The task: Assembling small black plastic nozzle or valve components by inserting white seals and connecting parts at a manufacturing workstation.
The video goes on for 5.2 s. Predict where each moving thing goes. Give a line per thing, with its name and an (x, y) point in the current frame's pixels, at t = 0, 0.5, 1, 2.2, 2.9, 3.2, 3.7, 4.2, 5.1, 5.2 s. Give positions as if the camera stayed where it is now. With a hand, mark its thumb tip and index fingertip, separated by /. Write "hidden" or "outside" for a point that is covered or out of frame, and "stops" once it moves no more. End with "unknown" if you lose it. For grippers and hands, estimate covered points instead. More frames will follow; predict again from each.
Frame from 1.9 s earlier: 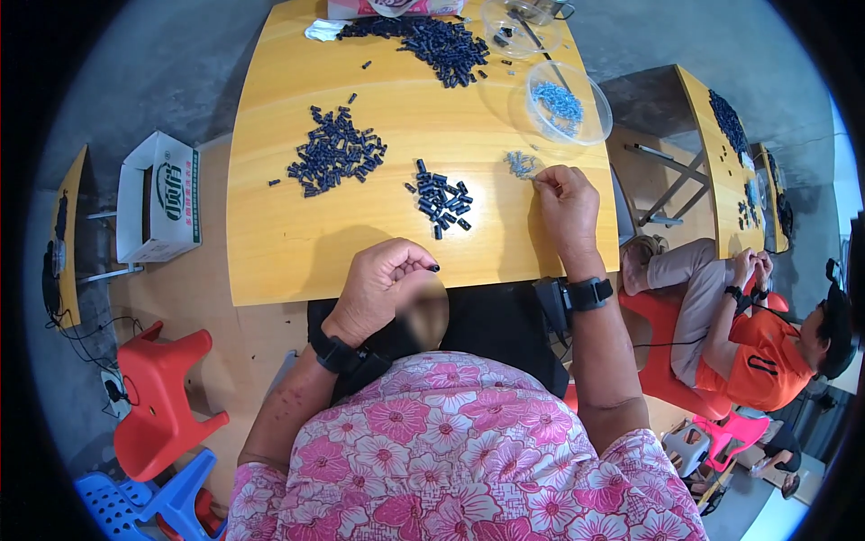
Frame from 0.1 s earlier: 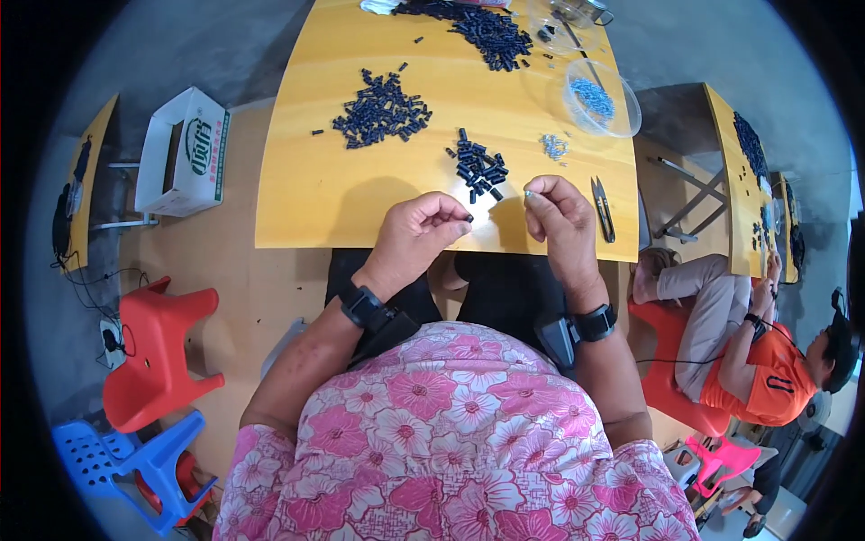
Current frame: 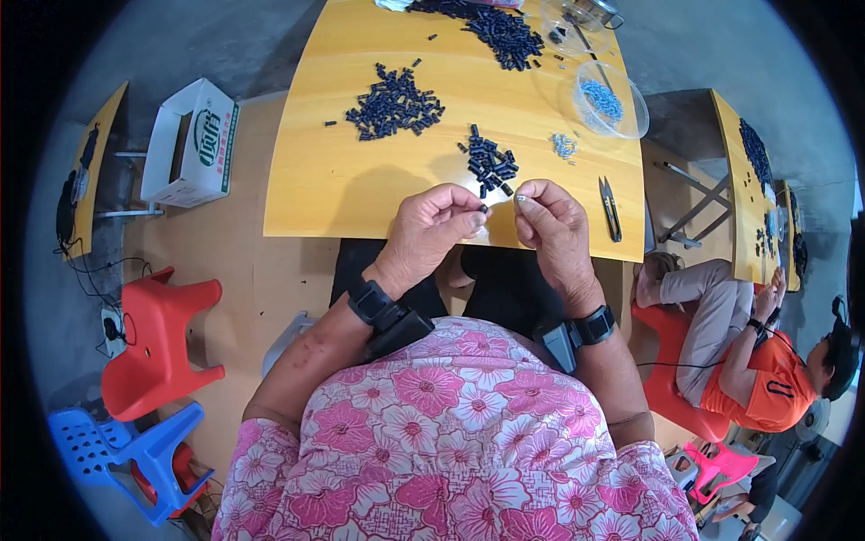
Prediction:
black plastic nozzle body: (482, 208) (484, 206) (489, 214) (490, 210) (461, 198) (440, 195) (443, 211) (447, 213) (448, 195) (449, 198)
tiny bluish-white seal: (519, 197) (490, 204) (492, 211) hidden hidden hidden hidden hidden hidden hidden
small black plastic connector: hidden hidden hidden hidden hidden hidden hidden (465, 149) (457, 197) (457, 201)
left hand: (476, 216)/(481, 210) (479, 217)/(483, 208) (483, 224)/(487, 216) (481, 223)/(484, 219) (457, 211)/(461, 206) (434, 206)/(434, 201) (436, 220)/(437, 213) (439, 221)/(440, 214) (441, 207)/(443, 198) (444, 209)/(446, 199)
right hand: (523, 201)/(518, 198) (495, 212)/(494, 204) (501, 216)/(495, 206) (500, 206)/(494, 210) (537, 160)/(527, 134) (560, 74)/(558, 52) (512, 180)/(510, 172) (474, 155)/(476, 155) (470, 202)/(466, 192) (469, 204)/(466, 195)

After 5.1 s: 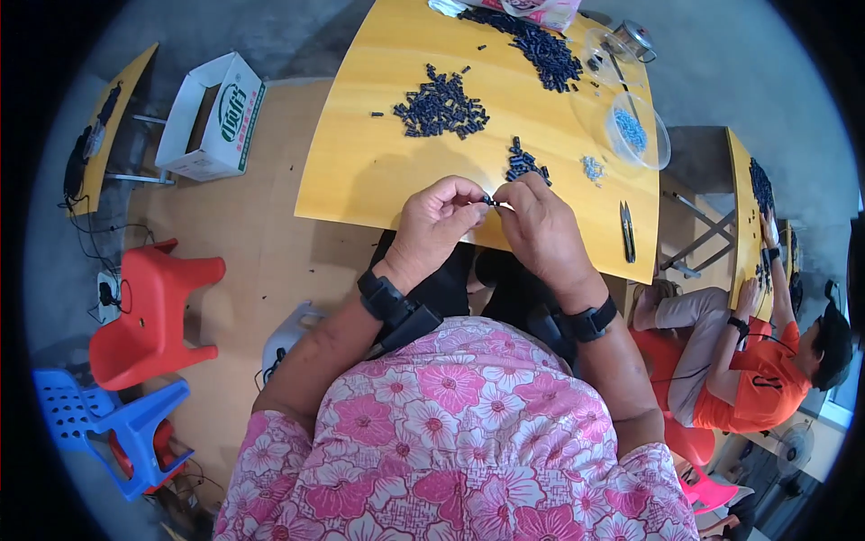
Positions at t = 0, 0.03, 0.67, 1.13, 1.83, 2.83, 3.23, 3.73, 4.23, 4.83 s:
black plastic nozzle body: (488, 200) (489, 202) (507, 222) (507, 229) (508, 232) (508, 231) (507, 231) (505, 231) (506, 233) (498, 226)
small black plastic connector: (496, 203) (496, 206) (511, 224) (516, 224) (519, 227) (511, 228) (511, 227) (509, 227) (509, 231) hidden
left hand: (480, 210)/(482, 202) (483, 212)/(485, 203) (499, 230)/(502, 223) (498, 239)/(500, 231) (498, 242)/(500, 235) (501, 241)/(506, 239) (496, 236)/(503, 235) (494, 238)/(502, 228) (496, 243)/(502, 238) (491, 235)/(492, 230)
right hand: (508, 209)/(506, 199) (507, 211)/(505, 202) (513, 233)/(510, 224) (525, 228)/(517, 221) (526, 231)/(521, 222) (519, 236)/(511, 223) (517, 236)/(507, 220) (518, 234)/(506, 219) (516, 237)/(506, 226) (510, 230)/(500, 219)

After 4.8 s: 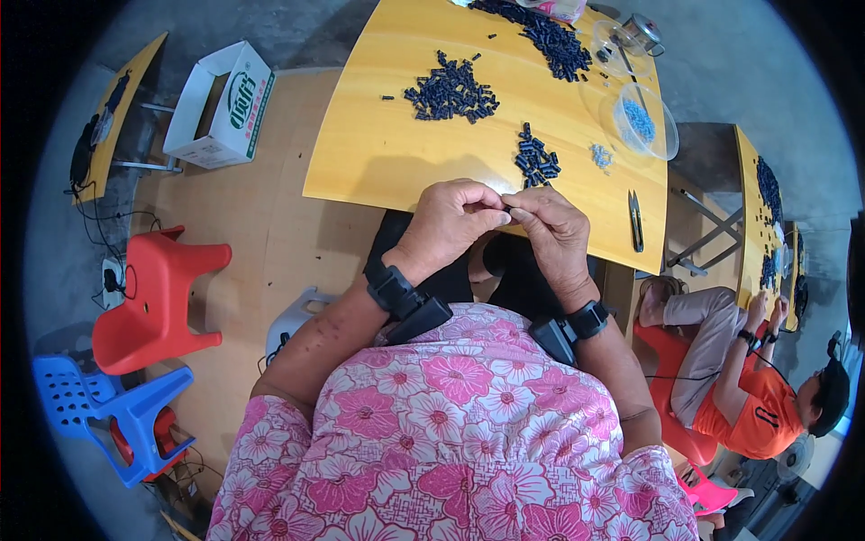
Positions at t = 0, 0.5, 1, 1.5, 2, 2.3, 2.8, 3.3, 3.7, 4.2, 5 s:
black plastic nozzle body: (507, 208) (489, 202) hidden hidden hidden (487, 198) (517, 210) (575, 231) (665, 295) hidden hidden
left hand: (500, 217)/(501, 213) (479, 203)/(481, 192) (482, 198)/(476, 184) (479, 214)/(476, 196) (480, 211)/(477, 192) (478, 205)/(476, 196) (510, 216)/(511, 223) (503, 216)/(507, 218) (458, 197)/(464, 195) (467, 201)/(472, 197) (462, 205)/(469, 198)
right hand: (519, 212)/(509, 201) (480, 148)/(468, 124) (430, 171)/(430, 141) (414, 197)/(428, 150) (415, 196)/(427, 155) (496, 144)/(475, 139) (516, 228)/(520, 200) (573, 247)/(579, 220) (657, 300)/(664, 281) (617, 291)/(619, 278) (498, 144)/(498, 138)

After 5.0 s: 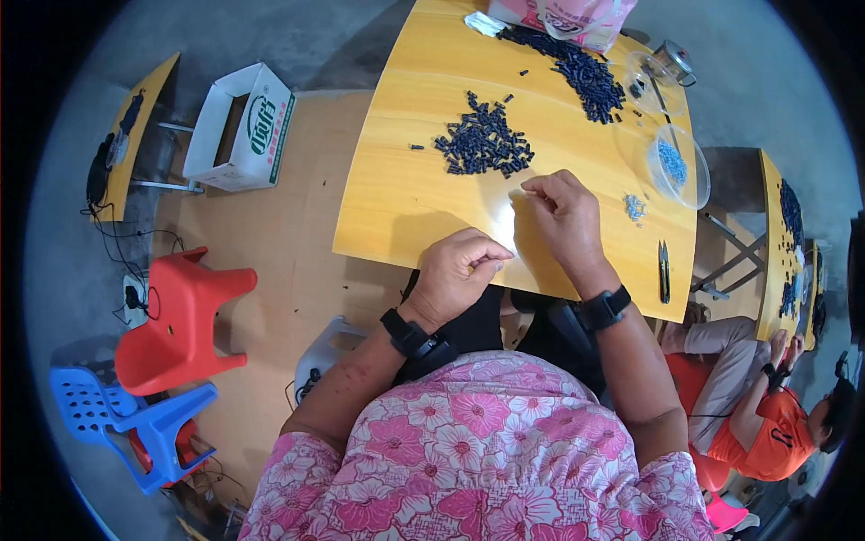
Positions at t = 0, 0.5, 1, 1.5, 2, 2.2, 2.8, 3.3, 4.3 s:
small black plastic connector: hidden (497, 179) (490, 203) stops
black plastic nozzle body: hidden hidden (582, 246) (579, 244) (585, 249) (597, 258) (597, 254) (584, 264) (556, 281)
left hand: (494, 262)/(502, 256) (497, 264)/(504, 259) (493, 262)/(502, 258) (492, 256)/(501, 247) (488, 228)/(493, 216) (469, 208)/(472, 199) (444, 193)/(435, 162) (509, 239)/(511, 210) (547, 281)/(553, 279)
right hand: (532, 198)/(531, 191) (523, 179)/(527, 177) (597, 240)/(599, 237) (586, 253)/(587, 245) (592, 258)/(594, 249) (602, 264)/(604, 259) (603, 261)/(606, 255) (592, 271)/(594, 261) (560, 286)/(561, 276)

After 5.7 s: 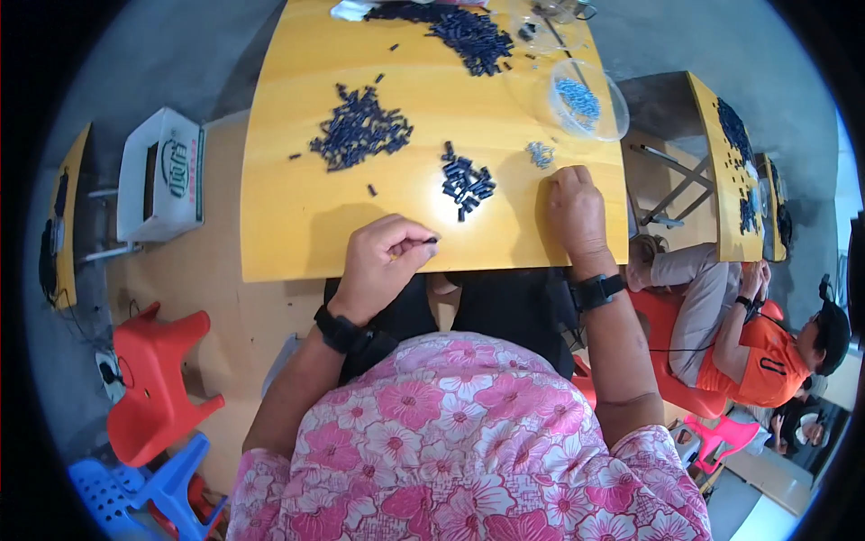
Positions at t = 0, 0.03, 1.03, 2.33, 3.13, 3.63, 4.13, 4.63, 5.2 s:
small black plastic connector: (372, 189) (372, 189) (372, 189) (372, 189) (372, 189) (374, 191) (412, 225) (468, 265) (458, 285)
black plastic nozzle body: (431, 241) (433, 239) (468, 271) (468, 269) (413, 250) (375, 242) (396, 250) (448, 265) (454, 273)
left hand: (429, 248)/(429, 241) (431, 246)/(431, 240) (459, 286)/(466, 276) (462, 276)/(470, 273) (409, 262)/(417, 254) (375, 256)/(378, 245) (393, 262)/(400, 249) (442, 278)/(446, 266) (446, 285)/(451, 277)
right hand: (557, 183)/(558, 181) (558, 184)/(559, 184) (487, 266)/(477, 256) (486, 271)/(473, 262) (433, 231)/(423, 215) (389, 191)/(384, 185) (422, 229)/(414, 214) (478, 257)/(459, 247) (468, 277)/(456, 265)

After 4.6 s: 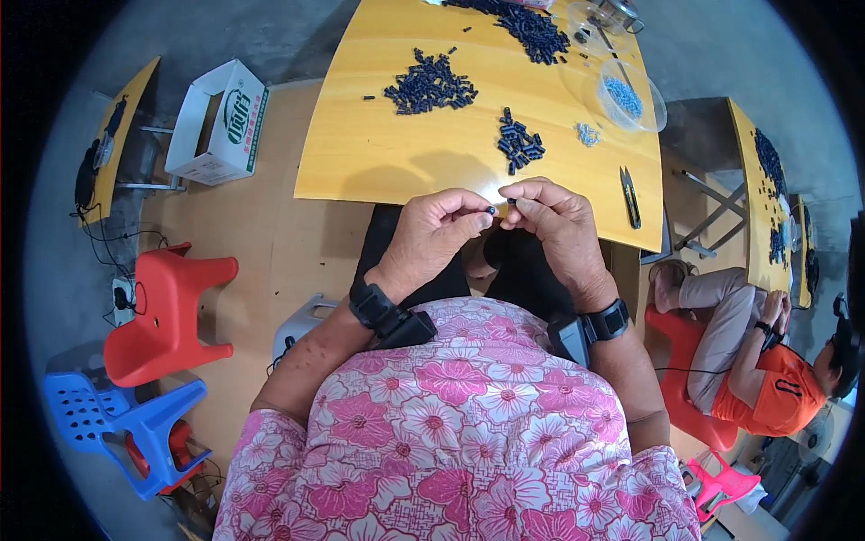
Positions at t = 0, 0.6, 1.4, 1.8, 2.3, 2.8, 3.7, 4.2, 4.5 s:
small black plastic connector: (511, 202) (500, 215) (497, 220) (493, 222) (492, 207) (492, 214) (487, 201) (484, 194) (475, 194)
black plastic nozzle body: (491, 210) (495, 218) (495, 222) (493, 225) (491, 213) (492, 218) (489, 221) (483, 200) (473, 197)
left hand: (483, 220)/(489, 212) (487, 227)/(492, 223) (484, 232)/(487, 228) (484, 233)/(487, 230) (481, 220)/(492, 219) (482, 224)/(493, 224) (485, 230)/(490, 229) (476, 208)/(475, 203) (468, 203)/(466, 196)
right hand: (519, 205)/(504, 193) (509, 220)/(500, 205) (509, 224)/(500, 209) (504, 226)/(494, 212) (507, 217)/(494, 198) (506, 211)/(490, 205) (498, 219)/(492, 213) (504, 199)/(491, 183) (484, 144)/(471, 123)

